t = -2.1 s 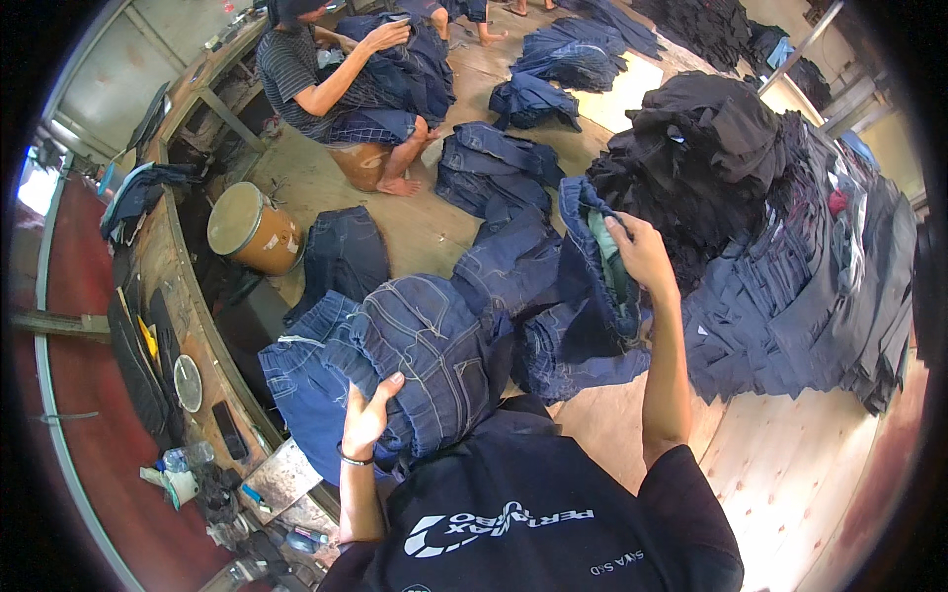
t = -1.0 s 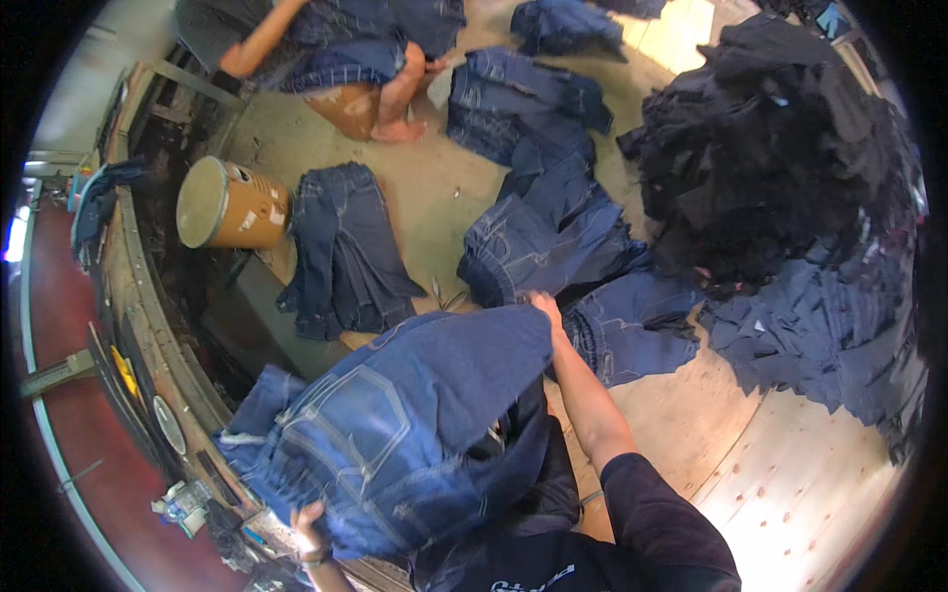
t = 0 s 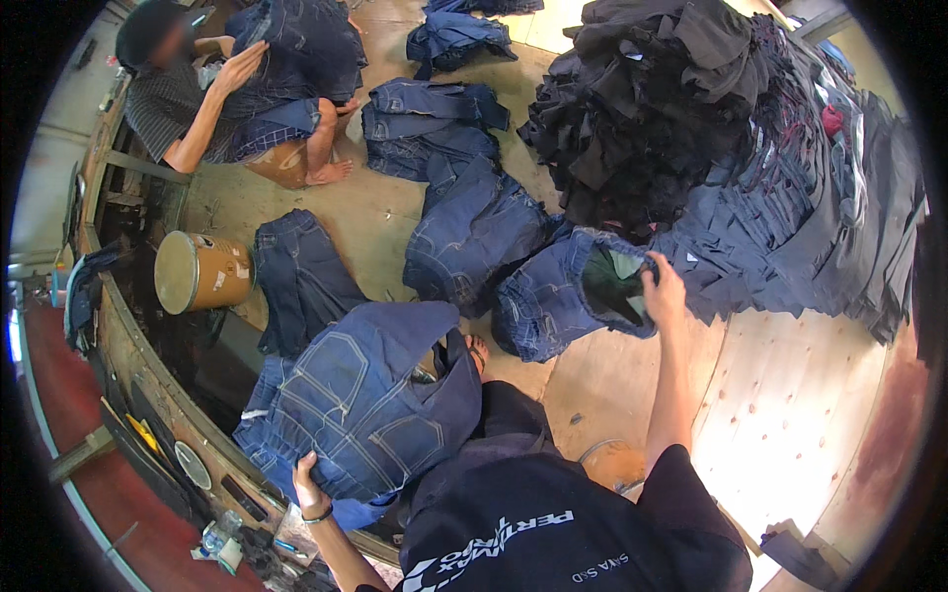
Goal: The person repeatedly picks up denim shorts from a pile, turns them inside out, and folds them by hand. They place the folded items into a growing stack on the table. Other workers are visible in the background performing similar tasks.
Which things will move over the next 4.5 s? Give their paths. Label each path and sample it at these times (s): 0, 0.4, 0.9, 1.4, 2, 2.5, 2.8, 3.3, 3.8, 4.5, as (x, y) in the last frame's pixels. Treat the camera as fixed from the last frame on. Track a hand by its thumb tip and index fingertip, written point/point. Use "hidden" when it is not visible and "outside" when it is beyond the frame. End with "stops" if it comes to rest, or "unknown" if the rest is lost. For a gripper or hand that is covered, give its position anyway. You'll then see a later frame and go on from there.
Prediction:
stack of dark denim shorts: (378, 400) (375, 371) (382, 346) (448, 284) (548, 323) (504, 259) (465, 309) (421, 306) (428, 331) (400, 394)
dark denim shorts: (575, 292) (567, 321) hidden hidden hidden hidden hidden hidden hidden hidden
dark denim shorts: hidden hidden (495, 371) (604, 469) (604, 469) (604, 469) (604, 469) hidden hidden hidden
dark denim shorts: hidden hidden hidden hidden hidden hidden hidden (478, 363) (485, 338) (513, 238)
left hand: (312, 455)/(316, 441) (361, 412)/(355, 392) (362, 388)/(363, 369) (470, 381)/(448, 340) (538, 372)/(567, 332) (510, 343)/(510, 335) (451, 354)/(467, 341) (452, 421)/(443, 421) (446, 415)/(444, 416) (355, 423)/(366, 454)
right hand: (645, 270)/(650, 253) (489, 343)/(503, 303) (562, 314)/(570, 274) (477, 406)/(447, 363) (584, 370)/(572, 337) (516, 393)/(520, 345) (477, 394)/(494, 348) (531, 355)/(511, 319) (533, 354)/(517, 318) (482, 243)/(478, 221)

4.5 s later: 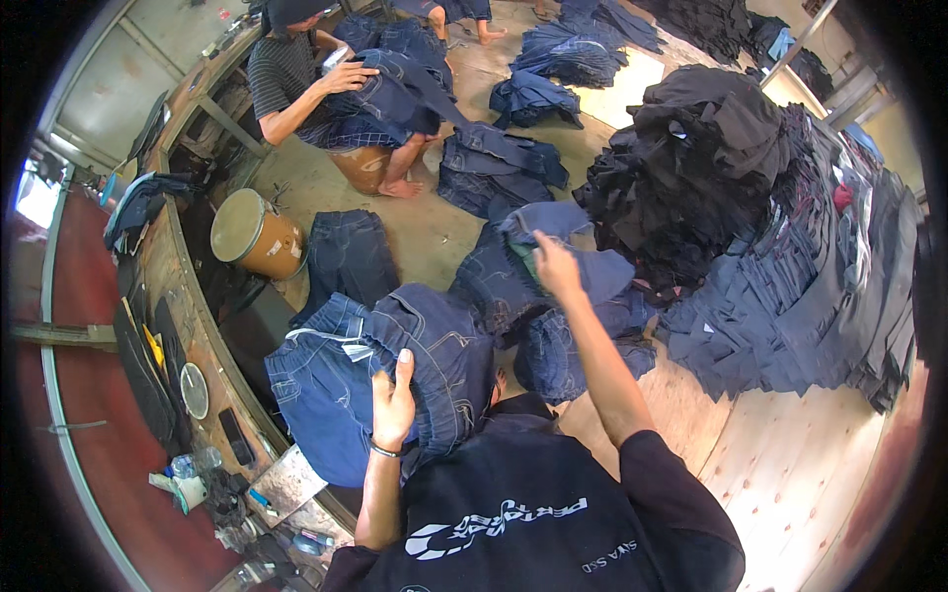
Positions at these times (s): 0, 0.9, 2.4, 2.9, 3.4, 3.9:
stack of dark denim shorts: (437, 363) (507, 314) (503, 266) stops
stack of blue denim shorts: (323, 388) (323, 388) (359, 384) (355, 379) (354, 416) (363, 398)
dark denim shorts: (563, 252) (541, 241) hidden hidden hidden hidden
white fabric tie strip: (344, 343) (344, 343) (344, 343) (344, 343) (380, 386) (403, 193)
left hand: (406, 352)/(403, 388) (481, 329)/(482, 300) (292, 339)/(275, 322) (328, 362)/(303, 339) (354, 413)/(329, 396) (350, 395)/(314, 364)
right hand: (538, 250)/(538, 232) (561, 296)/(553, 280) (494, 331)/(495, 320) (502, 332)/(503, 322) (427, 363)/(429, 338) (463, 179)/(459, 174)

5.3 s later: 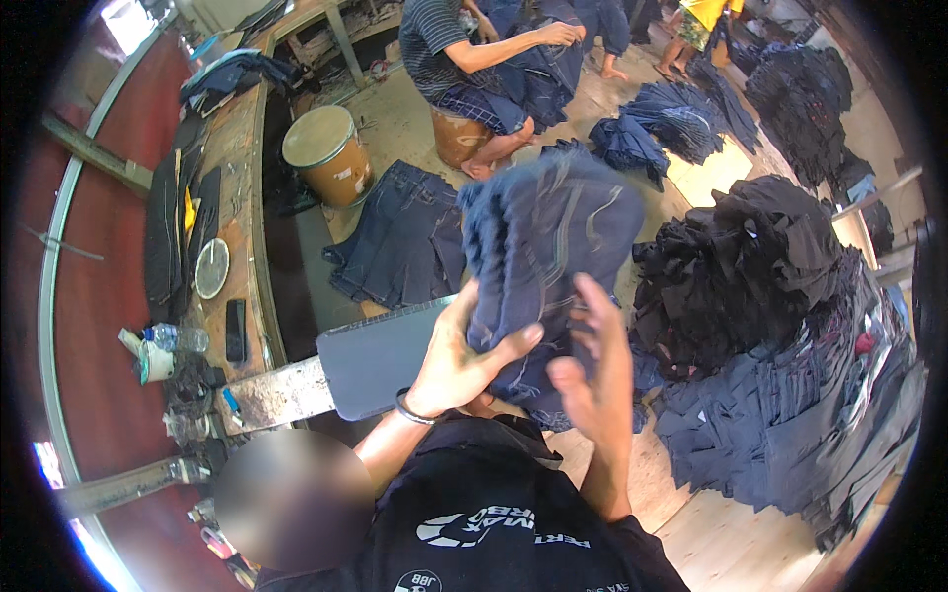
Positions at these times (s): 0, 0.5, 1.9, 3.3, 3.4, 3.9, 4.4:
stack of blue denim shorts: (548, 259) (469, 330) (444, 332) (495, 329) (497, 326) (499, 312) (454, 343)
dark denim shorts: hidden hidden (617, 349) (676, 364) (676, 364) (676, 364) hidden
dark denim shorts: hidden hidden hidden (563, 352) (574, 347) (580, 338) (678, 378)
left hand: (531, 338)/(516, 291) (458, 354)/(429, 334) (451, 350)/(457, 349) (535, 350)/(505, 352) (536, 343)/(495, 344) (555, 347)/(552, 351) (478, 335)/(481, 317)
right hand: (538, 368)/(583, 286) (526, 324)/(521, 306) (655, 372)/(661, 350) (581, 370)/(588, 324) (610, 363)/(607, 329) (600, 361)/(596, 343) (720, 375)/(722, 371)

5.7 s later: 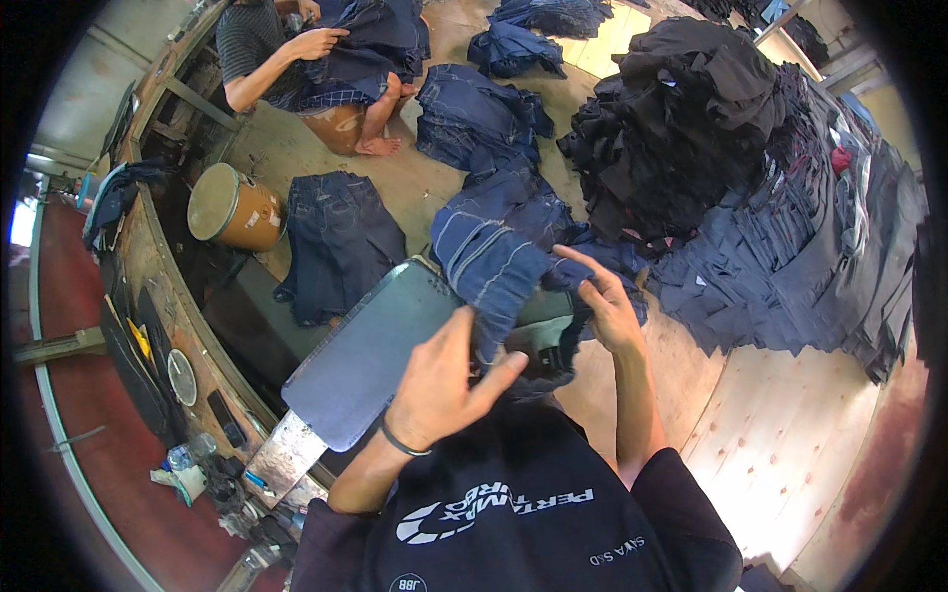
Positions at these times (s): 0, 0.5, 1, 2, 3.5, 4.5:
stack of blue denim shorts: (511, 296) (581, 257) (580, 294) (580, 294) (580, 294) hidden
tied bundle of denim shorts: (515, 49) (515, 49) (515, 49) (515, 49) (508, 36) (537, 60)
left hand: (517, 362)/(479, 328) (487, 350)/(465, 309) (377, 336)/(345, 314) (342, 323)/(338, 341) (503, 197)/(497, 205) (546, 121)/(559, 130)
right hand: (571, 285)/(557, 255) (639, 234)/(632, 214) (580, 313)/(591, 296) (531, 321)/(535, 318) (533, 50)/(536, 48) (742, 6)/(736, 9)

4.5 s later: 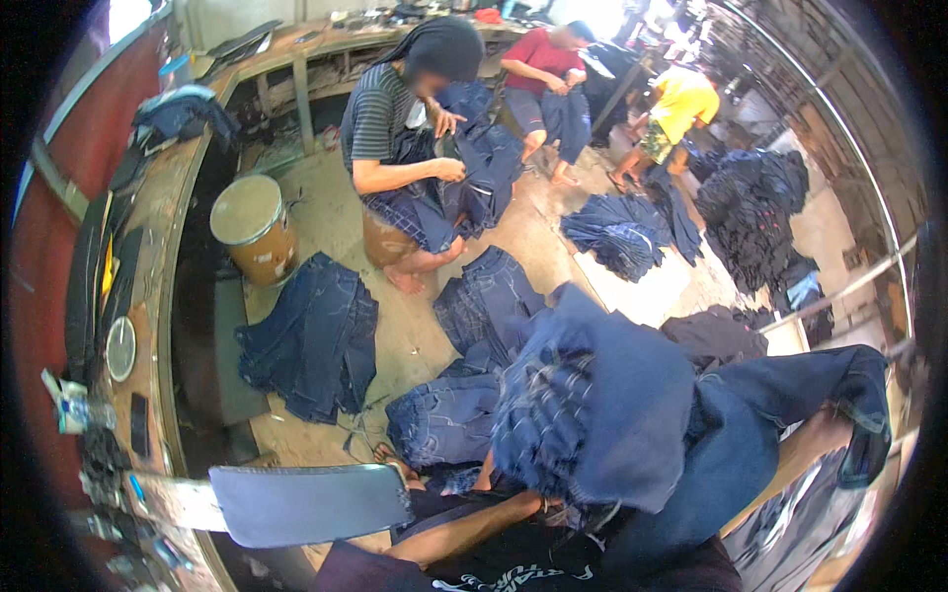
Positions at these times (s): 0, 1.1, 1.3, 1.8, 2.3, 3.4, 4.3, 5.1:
tied bundle of denim shorts: (600, 407) (255, 574) (236, 545) (204, 559) (240, 540) (242, 517) (242, 506) (242, 506)
small metal thread snips: hidden (172, 579) (172, 579) (172, 579) (172, 579) (172, 579) (173, 587) (261, 506)
left hand: (566, 421)/(569, 422) (252, 439)/(299, 457) (229, 401)/(267, 434) (206, 519)/(187, 473) (230, 578)/(203, 551) (229, 509)/(193, 477) (240, 522)/(205, 506) (276, 535)/(265, 524)
right hand: (775, 396)/(770, 391) outside outside outside (327, 581)/(336, 550) (207, 558)/(198, 540) (184, 581)/(175, 573) (268, 512)/(269, 504)

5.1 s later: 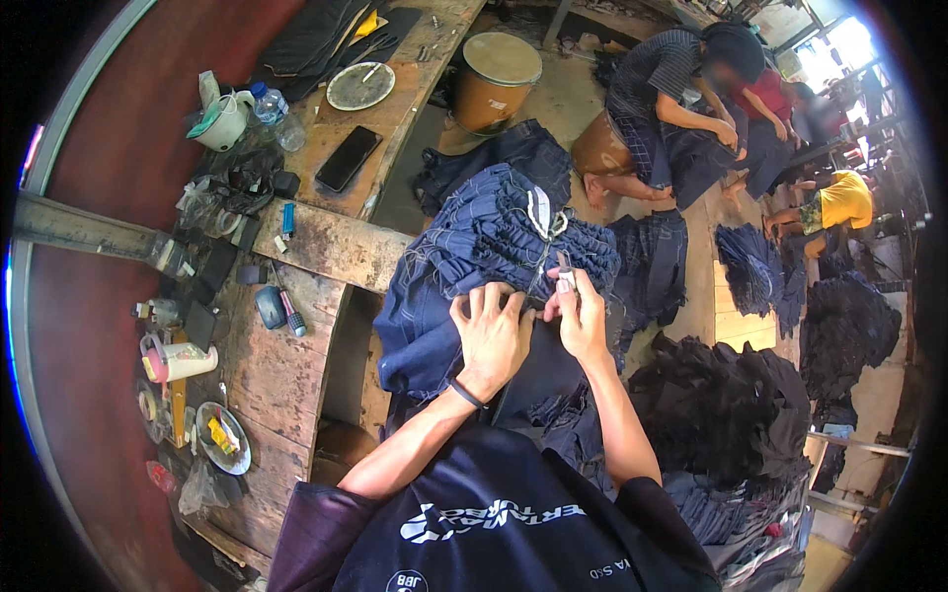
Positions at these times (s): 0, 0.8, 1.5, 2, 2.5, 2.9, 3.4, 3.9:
small metal thread snips: (564, 272) (543, 321) (534, 317) (529, 317) (551, 322) (363, 314) (270, 351) (270, 351)
left hand: (529, 315)/(520, 300) (514, 321)/(506, 311) (508, 316)/(505, 311) (508, 318)/(504, 313) (507, 321)/(502, 317) (522, 322)/(516, 302) (515, 352)/(520, 297) (503, 271)/(501, 195)
right hand: (560, 283)/(552, 279) (535, 325)/(544, 324) (530, 324)/(542, 321) (523, 323)/(535, 320) (538, 309)/(547, 311) (374, 329)/(370, 315) (296, 360)/(281, 325) (558, 319)/(606, 292)

